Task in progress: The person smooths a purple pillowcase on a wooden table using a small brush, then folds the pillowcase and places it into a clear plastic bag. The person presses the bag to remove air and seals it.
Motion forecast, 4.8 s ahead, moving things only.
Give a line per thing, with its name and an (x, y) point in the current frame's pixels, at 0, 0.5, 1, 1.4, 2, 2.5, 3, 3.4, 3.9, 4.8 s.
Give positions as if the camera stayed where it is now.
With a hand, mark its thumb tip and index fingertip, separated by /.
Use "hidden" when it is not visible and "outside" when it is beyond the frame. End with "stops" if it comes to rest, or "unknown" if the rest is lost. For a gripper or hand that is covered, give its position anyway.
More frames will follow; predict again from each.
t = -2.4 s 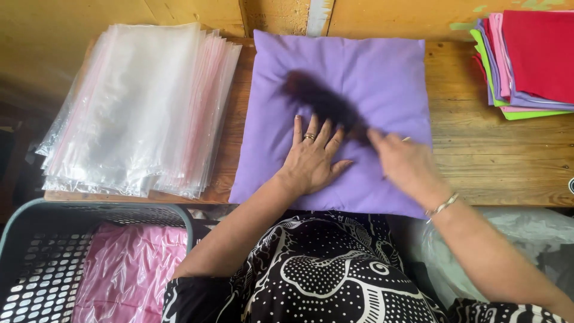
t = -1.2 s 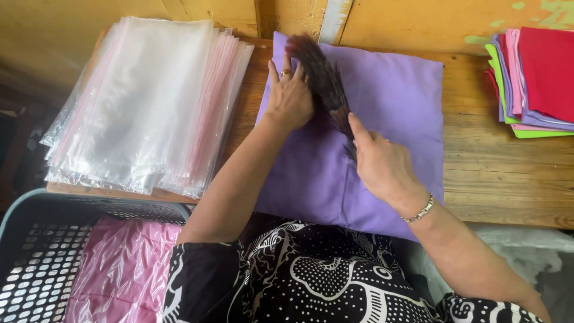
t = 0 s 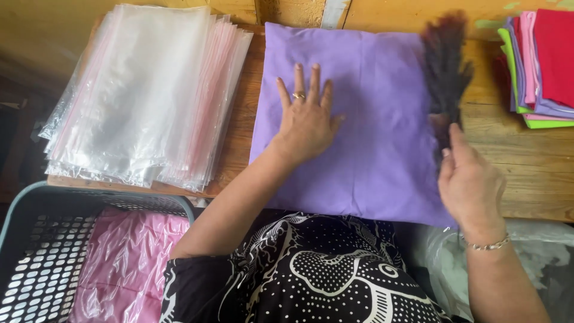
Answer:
purple pillow in pillowcase: (352, 122) (350, 122) (351, 121) (351, 121) (362, 118) (364, 118) (366, 120) (363, 144) (355, 149) (358, 152)
dark feather brush: (444, 94) (445, 92) (350, 69) (318, 94) (345, 86) (397, 83) (500, 84) (496, 96) stops
left hand: (343, 115)/(329, 81) (327, 163)/(304, 125) (331, 169)/(319, 131) (335, 169)/(320, 132) (320, 107)/(310, 68) (348, 103)/(335, 66) (349, 105)/(335, 71) (358, 153)/(347, 122) (328, 95)/(319, 71) (371, 119)/(380, 86)
right hand: (448, 154)/(453, 126) (452, 144)/(457, 122) (387, 80)/(372, 68) (358, 104)/(343, 96) (388, 127)/(381, 110) (425, 130)/(422, 105) (458, 105)/(493, 81) (395, 170)/(411, 138) (384, 117)/(389, 91) (367, 127)/(381, 95)

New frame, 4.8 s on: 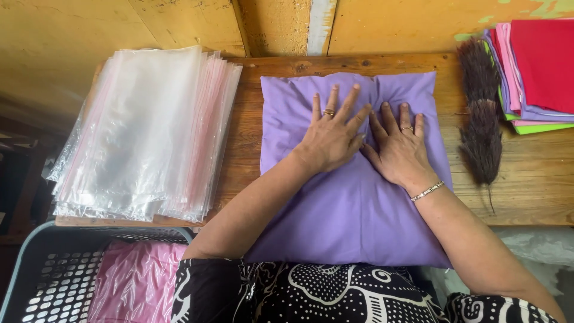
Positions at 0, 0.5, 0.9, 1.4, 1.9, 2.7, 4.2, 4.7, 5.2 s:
purple pillow in pillowcase: (353, 170) (353, 172) (348, 166) (345, 167) (341, 167) (352, 147) (345, 141) (348, 148) (355, 169)
dark feather brush: (481, 109) (481, 109) (481, 109) (481, 109) (481, 109) (483, 102) (317, 184) (399, 129) (418, 99)
left hand: (363, 138)/(369, 105) (366, 150)/(356, 128) (359, 120)/(356, 98) (337, 118)/(330, 93) (316, 126)/(305, 97) (353, 162)/(346, 128) (329, 206)/(305, 140) (339, 215)/(334, 168) (349, 197)/(337, 153)
right hand: (360, 146)/(371, 114) (360, 151)/(365, 119) (357, 146)/(366, 113) (355, 146)/(364, 114) (352, 148)/(361, 116) (468, 129)/(501, 115) (348, 210)/(339, 187) (430, 167)/(426, 144) (440, 130)/(438, 112)

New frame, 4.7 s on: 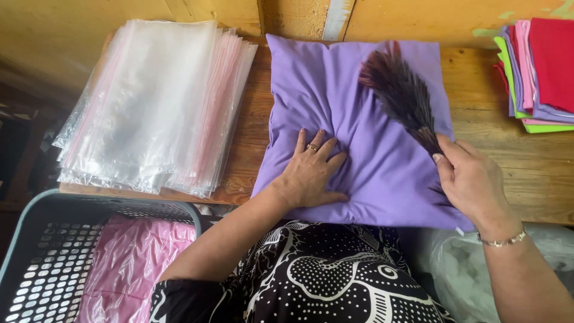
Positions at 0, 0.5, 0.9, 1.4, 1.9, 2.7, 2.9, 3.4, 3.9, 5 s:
purple pillow in pillowcase: (361, 135) (366, 155) (361, 153) (351, 152) (347, 143) (350, 142) (353, 139) (354, 142) (369, 142) (384, 123)
dark feather brush: (414, 117) (433, 90) (372, 117) (433, 89) (385, 66) (385, 90) (471, 89) (484, 102) stops
left hand: (346, 201)/(344, 154) (358, 183)/(349, 139) (356, 188)/(333, 146) (390, 133)/(389, 104) (351, 114)/(337, 80) (358, 118)/(348, 85) (359, 114)/(346, 82) (371, 113)/(371, 89) (363, 157)/(355, 124) (317, 136)/(312, 112)
right hand: (440, 158)/(438, 135) (450, 124)/(449, 106) (408, 157)/(401, 137) (418, 131)/(434, 126) (394, 116)/(403, 93) (411, 129)/(409, 109) (474, 118)/(482, 110) (383, 123)/(396, 94) (431, 115)/(447, 88) (440, 148)/(468, 120)

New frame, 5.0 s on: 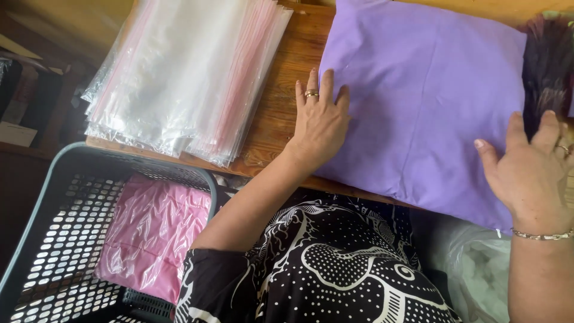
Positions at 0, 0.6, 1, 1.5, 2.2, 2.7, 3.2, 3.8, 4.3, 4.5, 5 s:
purple pillow in pillowcase: (420, 109) (420, 107) (414, 105) (417, 104) (386, 158) (390, 158) (403, 133) stops
clear plastic zip bag: (175, 67) (175, 67) (175, 67) (175, 67) (175, 67) (175, 67) (175, 67) (180, 65) (232, 68) (235, 72) (241, 79)
left hand: (344, 116)/(342, 90) (334, 127)/(313, 93) (367, 141)/(353, 104) (399, 75)/(393, 50) (417, 98)/(412, 70) (350, 74)/(352, 67) (365, 92)/(355, 64) (243, 68)/(219, 62) (283, 95)/(285, 85) (305, 122)/(305, 111) (241, 80)/(227, 71)
right hand: (480, 143)/(518, 116) (475, 158)/(506, 139) (433, 157)/(454, 124) (427, 79)/(436, 60) (400, 113)/(407, 81) (473, 103)/(480, 88) (426, 104)/(445, 76) (360, 102)/(361, 73) (329, 91)/(327, 65) (318, 106)/(297, 82) (317, 117)/(296, 107)

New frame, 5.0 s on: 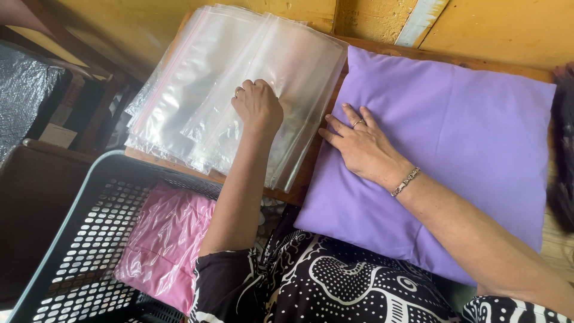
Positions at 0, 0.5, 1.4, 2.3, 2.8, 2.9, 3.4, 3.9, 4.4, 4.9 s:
purple pillow in pillowcase: (429, 163) (429, 163) (429, 163) (429, 163) (436, 167) (447, 170) (453, 188) outside (534, 221) (519, 216)
clear plastic zip bag: (274, 103) (327, 97) (371, 137) (377, 137) (368, 137) (363, 135) (351, 151) (377, 135) (381, 155) (387, 147)
left hand: (272, 103)/(259, 94) (320, 112)/(319, 105) (405, 202)/(413, 175) (395, 174)/(373, 140) (381, 192)/(375, 159) (380, 190)/(373, 159) (386, 181)/(372, 151) (381, 156)/(386, 132) (393, 152)/(419, 133) (405, 169)/(459, 126)
right hand: (345, 145)/(324, 133) (365, 90)/(362, 84) (394, 111)/(430, 95) (453, 97)/(445, 85) (453, 108)/(466, 91) (453, 128)/(477, 110) (440, 215)/(449, 196) outside outside/(570, 197) (563, 206)/(508, 175)

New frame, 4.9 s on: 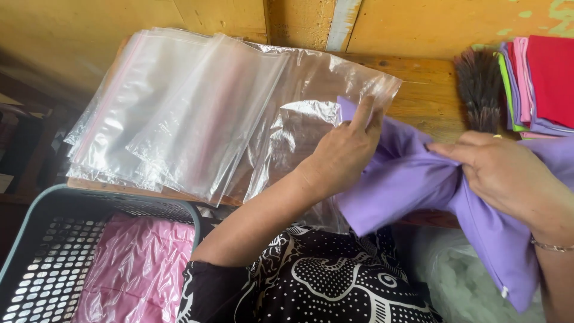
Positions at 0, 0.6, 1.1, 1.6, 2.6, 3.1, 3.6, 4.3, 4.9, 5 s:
purple pillow in pillowcase: (444, 179) (427, 165) (432, 146) (415, 150) (394, 153) (387, 141) (380, 136) (370, 145) (407, 135) (395, 136)
clear plastic zip bag: (314, 130) (306, 129) (317, 115) (305, 125) (306, 126) (308, 121) (312, 123) (312, 99) (365, 110) (362, 111)
left hand: (345, 154)/(379, 109) (367, 166)/(398, 121) (341, 158)/(346, 140) (395, 137)/(375, 108) (388, 125)/(380, 88) (391, 107)/(382, 71) (411, 108)/(392, 85) (409, 99)/(409, 99) (406, 102)/(406, 68) (409, 121)/(411, 86)
right hand: (472, 164)/(429, 146) (409, 160)/(388, 147) (440, 131)/(426, 105) (405, 143)/(392, 144) (424, 161)/(467, 95) (428, 195)/(438, 147) (449, 162)/(437, 144) (426, 188)/(404, 168) (452, 181)/(484, 146) (408, 198)/(447, 147)

